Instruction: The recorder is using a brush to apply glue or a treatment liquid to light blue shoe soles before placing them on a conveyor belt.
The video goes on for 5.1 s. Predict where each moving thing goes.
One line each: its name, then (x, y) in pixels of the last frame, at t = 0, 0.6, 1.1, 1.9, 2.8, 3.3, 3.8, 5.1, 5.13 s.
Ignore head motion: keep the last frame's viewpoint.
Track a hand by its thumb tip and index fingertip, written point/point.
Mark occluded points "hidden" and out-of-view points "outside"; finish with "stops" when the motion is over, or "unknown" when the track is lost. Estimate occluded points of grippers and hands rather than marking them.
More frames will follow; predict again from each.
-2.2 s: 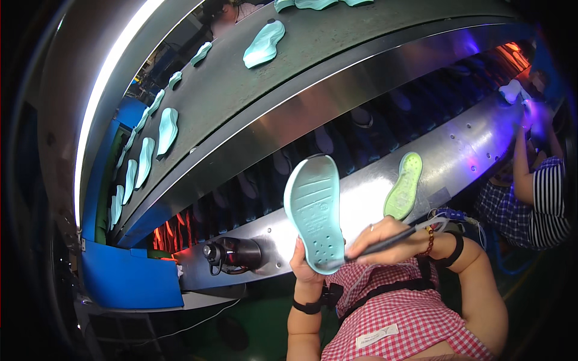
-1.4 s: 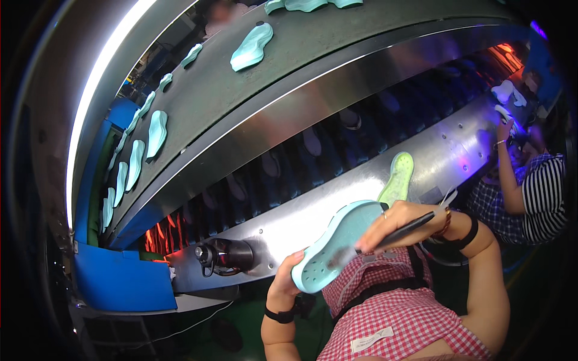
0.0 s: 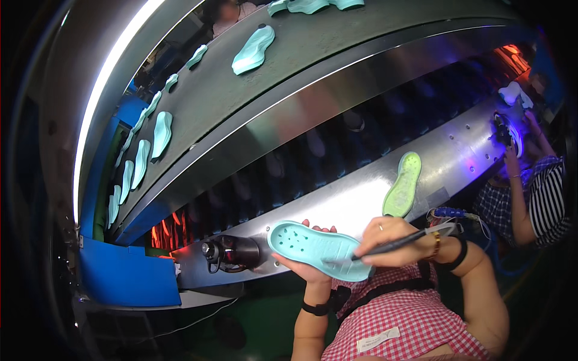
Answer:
black-handled glue brush: (384, 247) (385, 238) (378, 246) (393, 251) (404, 226) (384, 213) (385, 178) (393, 198) (395, 197)
light blue shoe sole: (318, 250) (300, 250) (292, 228) (322, 214) (352, 239) (349, 218) (350, 214) (200, 98) (200, 98)
light blue shoe sole: (253, 51) (253, 51) (253, 51) (253, 51) (253, 51) (253, 51) (253, 51) (242, 57) (240, 57)
left hand: (271, 254)/(307, 222) (247, 267)/(275, 224) (279, 251)/(292, 221) (293, 239)/(319, 212) (331, 242)/(346, 239) (329, 230)/(348, 217) (330, 227)/(349, 213) (252, 85)/(233, 77) (250, 85)/(237, 78)
right hand: (368, 261)/(360, 253) (375, 256)/(365, 251) (363, 259)/(354, 252) (381, 269)/(370, 264) (406, 237)/(391, 237) (376, 225)/(366, 222) (373, 188)/(368, 178) (394, 199)/(386, 195) (393, 200)/(385, 195)

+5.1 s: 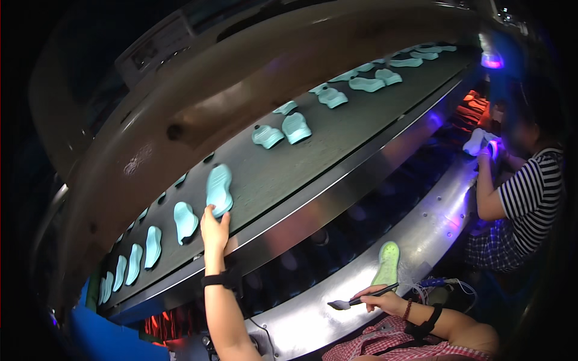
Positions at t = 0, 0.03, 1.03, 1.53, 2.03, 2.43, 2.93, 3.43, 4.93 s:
black-handled glue brush: (363, 299) (364, 297) (355, 295) (353, 326) (358, 320) (355, 307) (367, 318) (360, 310) (391, 316)
light blue shoe sole: (219, 190) (217, 190) (335, 322) (326, 321) (331, 323) (317, 320) (301, 325) (300, 313) (328, 327)
left hand: (229, 215)/(213, 206) (227, 215)/(216, 207) (295, 325)/(324, 304) (295, 326)/(315, 307) (295, 323)/(313, 301) (282, 328)/(304, 304) (264, 335)/(284, 309) (275, 337)/(294, 307) (273, 341)/(312, 330)
right hand: (363, 299)/(356, 297) (363, 300)/(355, 297) (349, 303)/(343, 298) (350, 333)/(344, 329) (350, 334)/(342, 331) (349, 318)/(340, 312) (362, 333)/(352, 330) (355, 316)/(348, 314) (386, 329)/(374, 326)

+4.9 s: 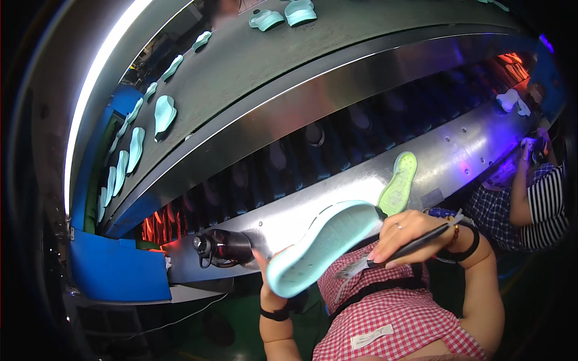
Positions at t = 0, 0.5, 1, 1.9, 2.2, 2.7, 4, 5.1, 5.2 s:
black-handled glue brush: (402, 251) (368, 270) (381, 243) (368, 231) (374, 249) (369, 232) (401, 236) (385, 208) (384, 206)
light blue shoe sole: (323, 246) (310, 238) (302, 241) (306, 224) (302, 220) (301, 212) (359, 217) (355, 209) (353, 205)
left hand: (257, 256)/(303, 245) (264, 244)/(301, 215) (255, 251)/(289, 214) (291, 251)/(308, 213) (276, 243)/(303, 211) (274, 242)/(301, 206) (327, 220)/(346, 214) (329, 218)/(350, 210) (329, 218)/(350, 208)
right hand: (392, 266)/(380, 260) (356, 270)/(351, 264) (363, 261)/(354, 253) (365, 234)/(357, 229) (364, 258)/(355, 250) (362, 243)/(352, 237) (390, 252)/(377, 251) (377, 220)/(368, 218) (376, 218)/(367, 216)

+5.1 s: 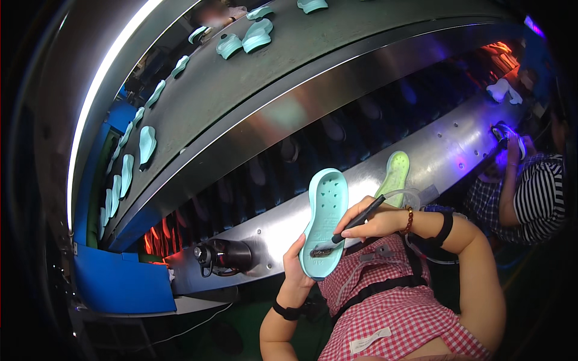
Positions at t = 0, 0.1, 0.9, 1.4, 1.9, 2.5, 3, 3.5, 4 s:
black-handled glue brush: (354, 223) (353, 220) (366, 234) (388, 195) (380, 185) (378, 193) (380, 200) (381, 203) (394, 185)
light blue shoe sole: (324, 224) (322, 221) (310, 214) (187, 112) stops
light blue shoe sole: (229, 45) (229, 45) (229, 45) (229, 45) (229, 45) (232, 54) (234, 60) (256, 55) (264, 154)
left hand: (301, 233)/(324, 223) (301, 233)/(324, 221) (288, 228)/(305, 213) (167, 136)/(192, 126) (221, 34)/(223, 53) (235, 50)/(219, 54) (240, 45)/(228, 50) (263, 74)/(252, 71) (256, 205)/(262, 183)
right hand: (345, 236)/(337, 233) (344, 234)/(337, 231) (369, 236)/(359, 233) (394, 192)/(386, 191) (384, 184)/(378, 182) (381, 192)/(371, 194) (379, 199)/(372, 199) (382, 203)/(375, 201) (390, 188)/(387, 181)

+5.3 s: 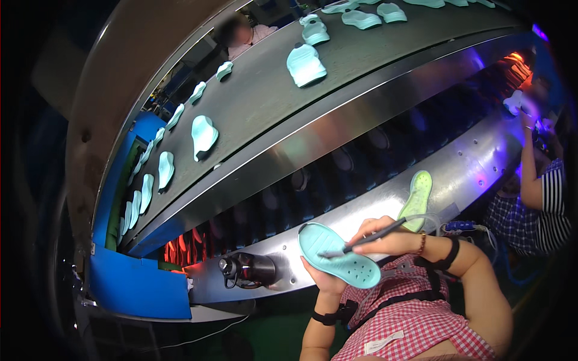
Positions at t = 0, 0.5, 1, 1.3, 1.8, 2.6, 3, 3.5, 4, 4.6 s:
black-handled glue brush: (366, 240) (377, 259) (379, 245) (377, 240) (384, 256) (400, 240) (391, 247) (395, 263) (397, 260) (394, 252)
light blue shoe sole: (338, 256) (323, 252) (309, 253) (309, 244) (342, 228) (357, 252) (331, 255) (336, 257) (322, 252) (327, 228)
left hand: (302, 256)/(328, 235) (291, 257)/(320, 231) (271, 268)/(294, 233) (280, 266)/(302, 230) (312, 250)/(337, 234) (321, 264)/(342, 257) (296, 253)/(325, 231) (299, 257)/(332, 233) (281, 267)/(309, 229) (310, 255)/(326, 226)
right hand: (359, 255)/(352, 248) (369, 274)/(358, 269) (372, 263)/(363, 257) (370, 249)/(362, 245) (375, 270)/(364, 265) (399, 257)/(387, 253) (386, 259)/(376, 252) (382, 273)/(375, 268) (389, 274)/(378, 269) (383, 263)/(375, 258)

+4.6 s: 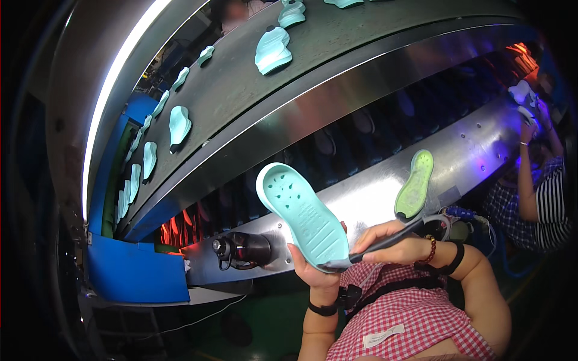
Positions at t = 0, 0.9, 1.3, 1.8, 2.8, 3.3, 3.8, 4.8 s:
black-handled glue brush: (377, 246) (397, 251) (414, 243) (419, 228) (425, 200) (426, 187) (424, 186) (403, 210)
light blue shoe sole: (304, 218) (366, 225) (368, 238) (355, 233) (306, 200) (215, 89) stops
light blue shoe sole: (273, 51) (273, 51) (273, 51) (273, 51) (273, 51) (273, 51) (292, 73) (381, 229)
left hand: (287, 245)/(305, 214) (340, 230)/(358, 224) (347, 240)/(361, 239) (335, 240)/(349, 234) (278, 232)/(307, 207) (231, 89)/(235, 88) (457, 137)/(437, 118) (337, 227)/(367, 205)
right hand: (365, 258)/(356, 251) (394, 263)/(380, 264) (412, 253)/(396, 257) (417, 242)/(400, 240) (428, 204)/(417, 197) (427, 185)/(419, 181) (419, 187)/(410, 183) (401, 218)/(392, 211)

